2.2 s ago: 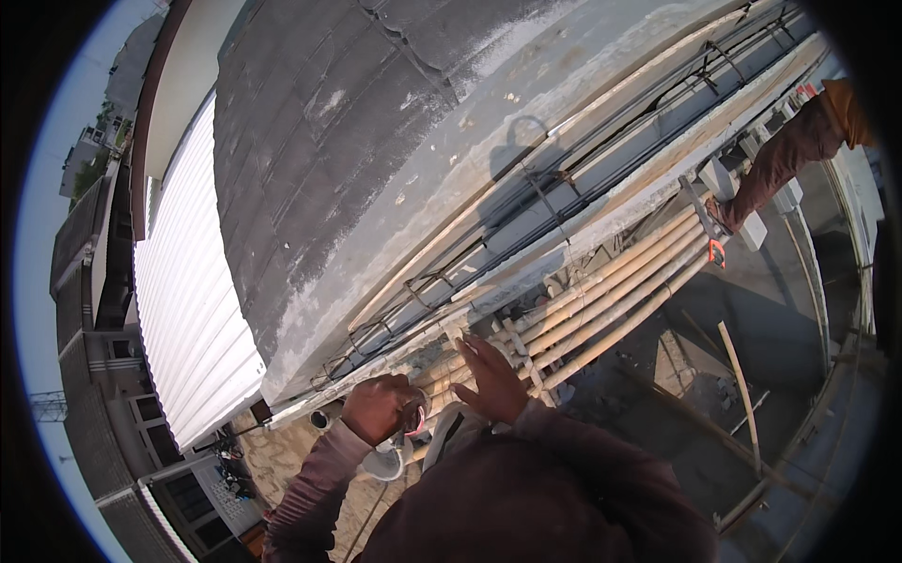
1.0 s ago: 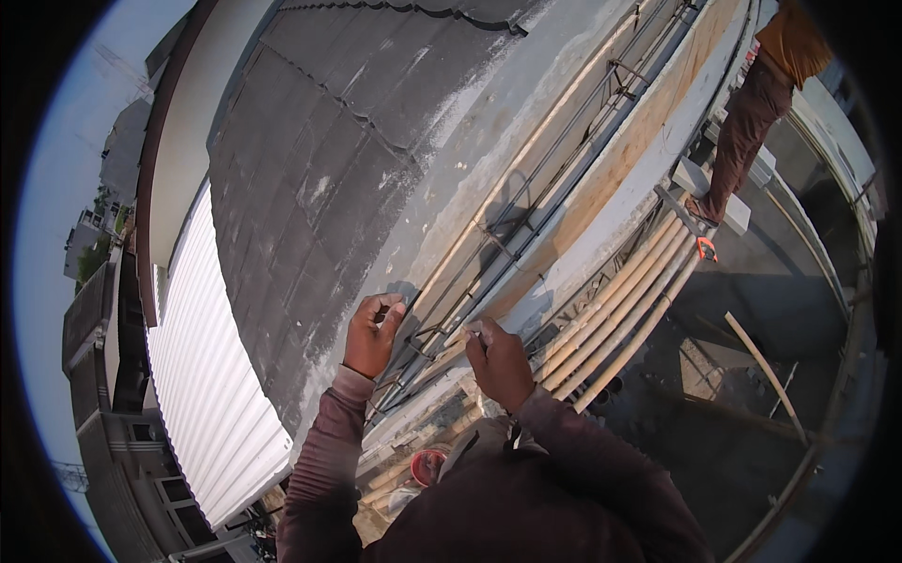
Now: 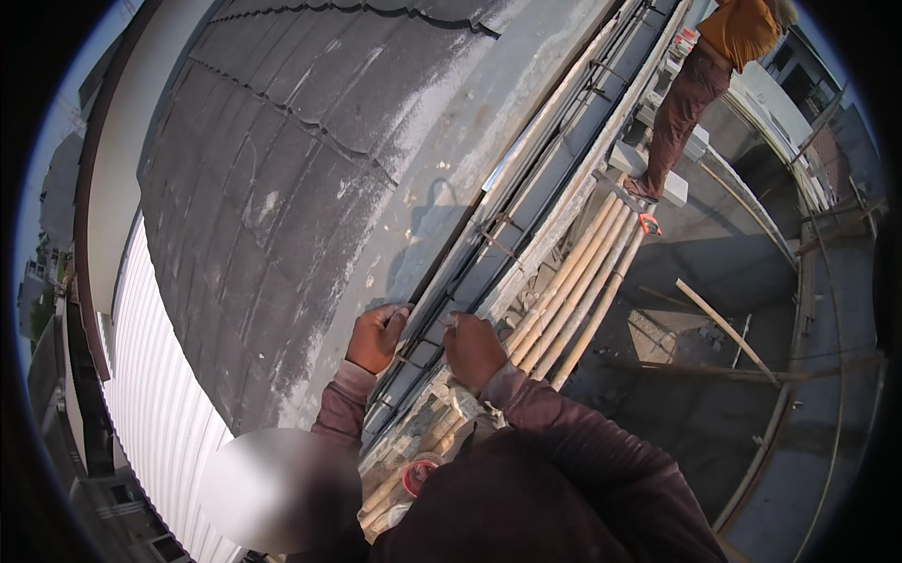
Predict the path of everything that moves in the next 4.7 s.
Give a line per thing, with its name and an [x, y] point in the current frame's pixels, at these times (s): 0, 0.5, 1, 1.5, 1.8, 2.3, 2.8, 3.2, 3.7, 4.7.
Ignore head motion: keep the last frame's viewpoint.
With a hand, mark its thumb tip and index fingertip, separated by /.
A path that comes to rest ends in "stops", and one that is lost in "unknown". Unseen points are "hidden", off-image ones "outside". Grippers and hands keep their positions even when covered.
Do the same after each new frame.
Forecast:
left hand: [405, 312]/[409, 309] [411, 314]/[417, 304] [413, 307]/[420, 302] [403, 312]/[408, 305] [352, 297]/[350, 289] [452, 366]/[449, 356] [426, 331]/[436, 329] [419, 318]/[430, 312] [419, 305]/[411, 293] [415, 336]/[423, 325]
right hand: [448, 328]/[447, 324] [444, 323]/[444, 322] [446, 320]/[447, 317] [464, 355]/[470, 346] [455, 344]/[458, 339] [447, 340]/[455, 352] [453, 332]/[465, 335] [442, 348]/[451, 344] [450, 363]/[456, 356] [439, 364]/[442, 356]

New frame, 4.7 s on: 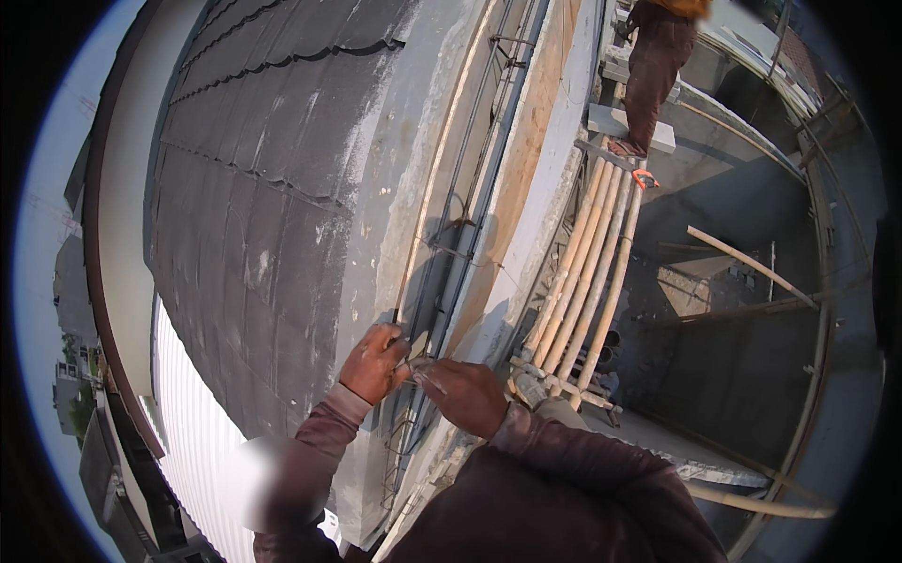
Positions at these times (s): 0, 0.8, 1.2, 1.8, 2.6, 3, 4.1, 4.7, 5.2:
thin metal tie wire: [413, 362] [442, 377] [459, 380] [481, 384] [431, 376] [436, 373] [432, 379] [438, 376] [446, 378]
left hand: [405, 359]/[409, 347] [372, 334]/[368, 324] [426, 380]/[418, 375] [423, 380]/[416, 377] [425, 378]/[414, 372] [426, 371]/[416, 372] [422, 378]/[411, 382] [427, 380]/[415, 372] [436, 390]/[423, 379]
right hand: [423, 383]/[425, 374] [473, 402]/[462, 380] [516, 375]/[493, 370] [509, 389]/[502, 399] [454, 369]/[452, 376] [454, 373]/[458, 368] [452, 379]/[452, 381] [461, 369]/[465, 368] [466, 366]/[469, 364]

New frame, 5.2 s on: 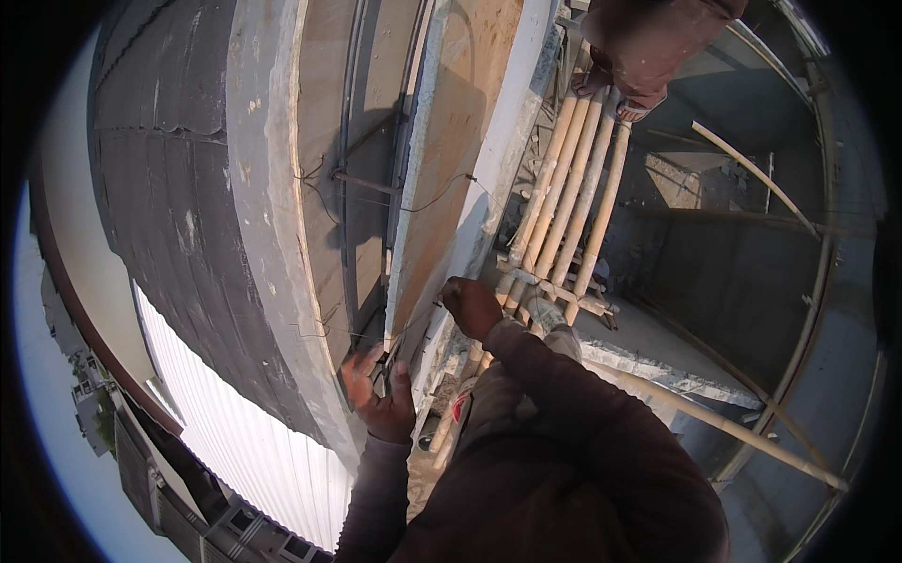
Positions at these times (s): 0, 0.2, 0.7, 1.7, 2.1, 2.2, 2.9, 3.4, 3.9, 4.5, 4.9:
hammer with a taped wooden handle: hidden hidden hidden [462, 433] [475, 420] [479, 420] [472, 455] [485, 479] [535, 434] [523, 416] [514, 402]
left hand: [400, 363]/[381, 350] [397, 396]/[377, 387] [459, 440]/[444, 435] [511, 445]/[511, 448] [505, 430]/[488, 435] [508, 427]/[489, 430] [491, 465]/[487, 463] [493, 498]/[496, 492] [485, 480]/[478, 468] [500, 454]/[494, 449] [525, 439]/[522, 435]
right hand: [442, 300]/[446, 296] [444, 303]/[445, 307] [462, 284]/[465, 288] [574, 348]/[579, 337] [586, 367]/[595, 348] [587, 370]/[599, 355] [538, 434]/[545, 418] [485, 426]/[485, 433] [511, 401]/[518, 410] [552, 384]/[568, 366] [539, 394]/[542, 369]

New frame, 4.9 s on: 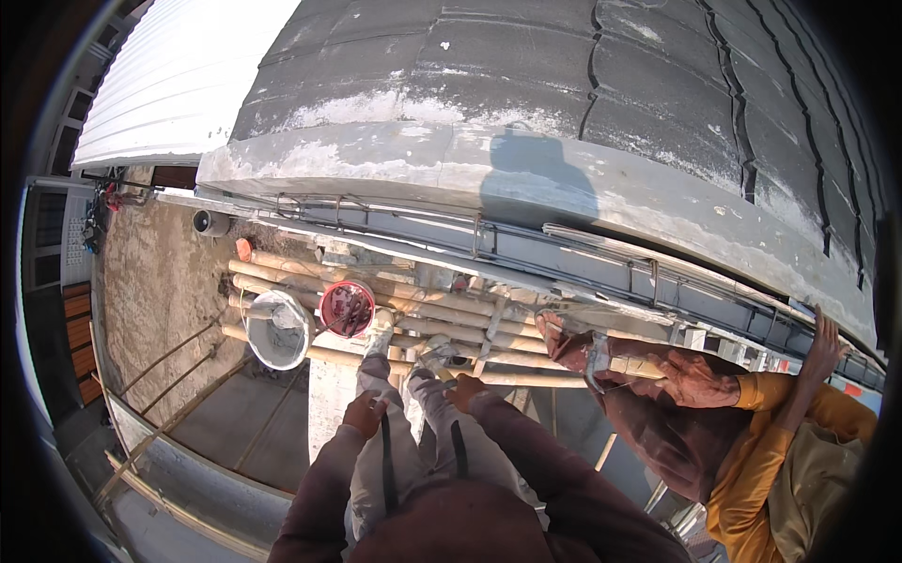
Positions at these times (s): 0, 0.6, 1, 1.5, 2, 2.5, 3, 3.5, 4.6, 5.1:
hammer with a taped wooden handle: [450, 381] [370, 350] [341, 315] [315, 316] [315, 316] [315, 316] hidden hidden hidden hidden
left hand: [386, 403]/[378, 394] [382, 399]/[377, 397] [385, 374]/[382, 374] [443, 384]/[437, 383] [428, 379]/[423, 378] [349, 372]/[360, 375] [333, 296]/[348, 288] [526, 327]/[518, 328] [574, 224]/[557, 227] [576, 230]/[569, 234]
right hand: [441, 395]/[459, 385] [380, 362]/[391, 349] [350, 331]/[360, 322] [447, 319]/[454, 312] [486, 328]/[491, 332] [404, 432]/[405, 427] [475, 408]/[482, 406] [547, 316]/[537, 307] [568, 252]/[577, 256] [542, 241]/[548, 248]

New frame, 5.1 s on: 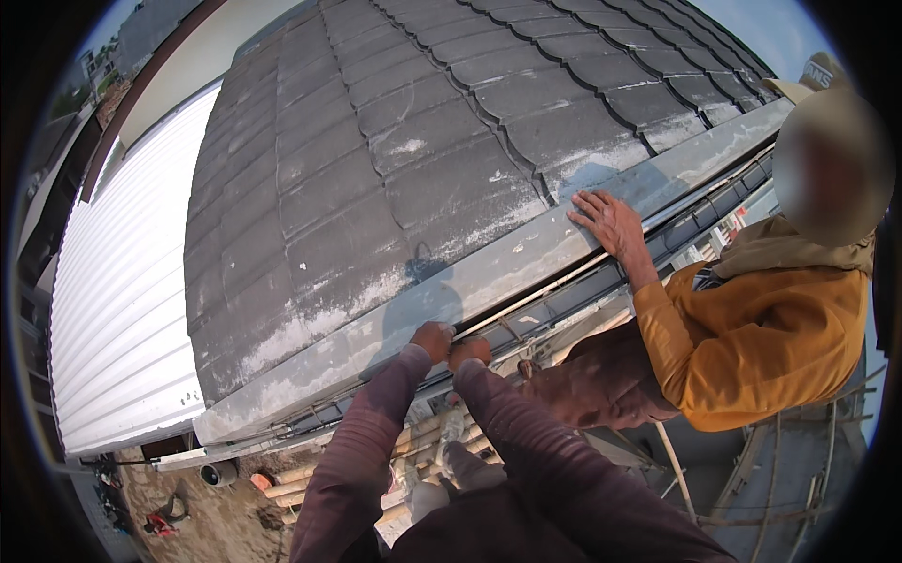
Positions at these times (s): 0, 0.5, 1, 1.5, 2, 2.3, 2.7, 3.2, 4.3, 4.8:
left hand: [452, 333]/[453, 337] [449, 334]/[447, 335] [445, 333]/[426, 331] [440, 330]/[425, 328] [436, 334]/[425, 331] [425, 325]/[415, 322] [442, 347]/[436, 342] [459, 382]/[453, 375] [435, 351]/[437, 359] [491, 368]/[485, 366]
right hand: [448, 348]/[457, 347] [432, 381]/[437, 376] [425, 375]/[428, 371] [429, 382]/[444, 372] [425, 376]/[429, 378] [430, 370]/[436, 376] [446, 363]/[443, 368] [453, 360]/[449, 367] [469, 347]/[472, 348] [437, 343]/[449, 341]

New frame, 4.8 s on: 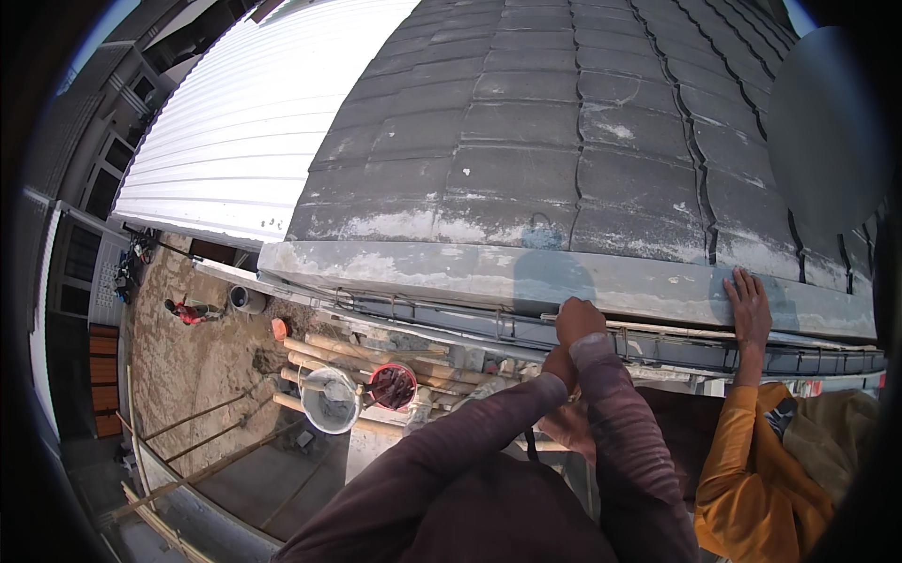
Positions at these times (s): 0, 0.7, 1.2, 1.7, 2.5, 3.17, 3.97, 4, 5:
thin metal tie wire: hidden hidden hidden [566, 357] [517, 365] [506, 374] [500, 351] [500, 347] [505, 335]
left hand: [577, 362]/[573, 358] [571, 341]/[571, 336] [589, 306]/[595, 316] [563, 325]/[570, 328] [539, 298]/[541, 302] [520, 306]/[524, 303] [521, 336]/[543, 292] [520, 337]/[543, 293] [525, 347]/[547, 307]
right hand: [554, 311]/[563, 316] [568, 332]/[569, 335] [569, 359]/[567, 351] [574, 379]/[567, 372] [523, 400]/[518, 389] [529, 442]/[524, 417] [503, 387]/[496, 388] [505, 381]/[498, 383] [517, 344]/[511, 345]

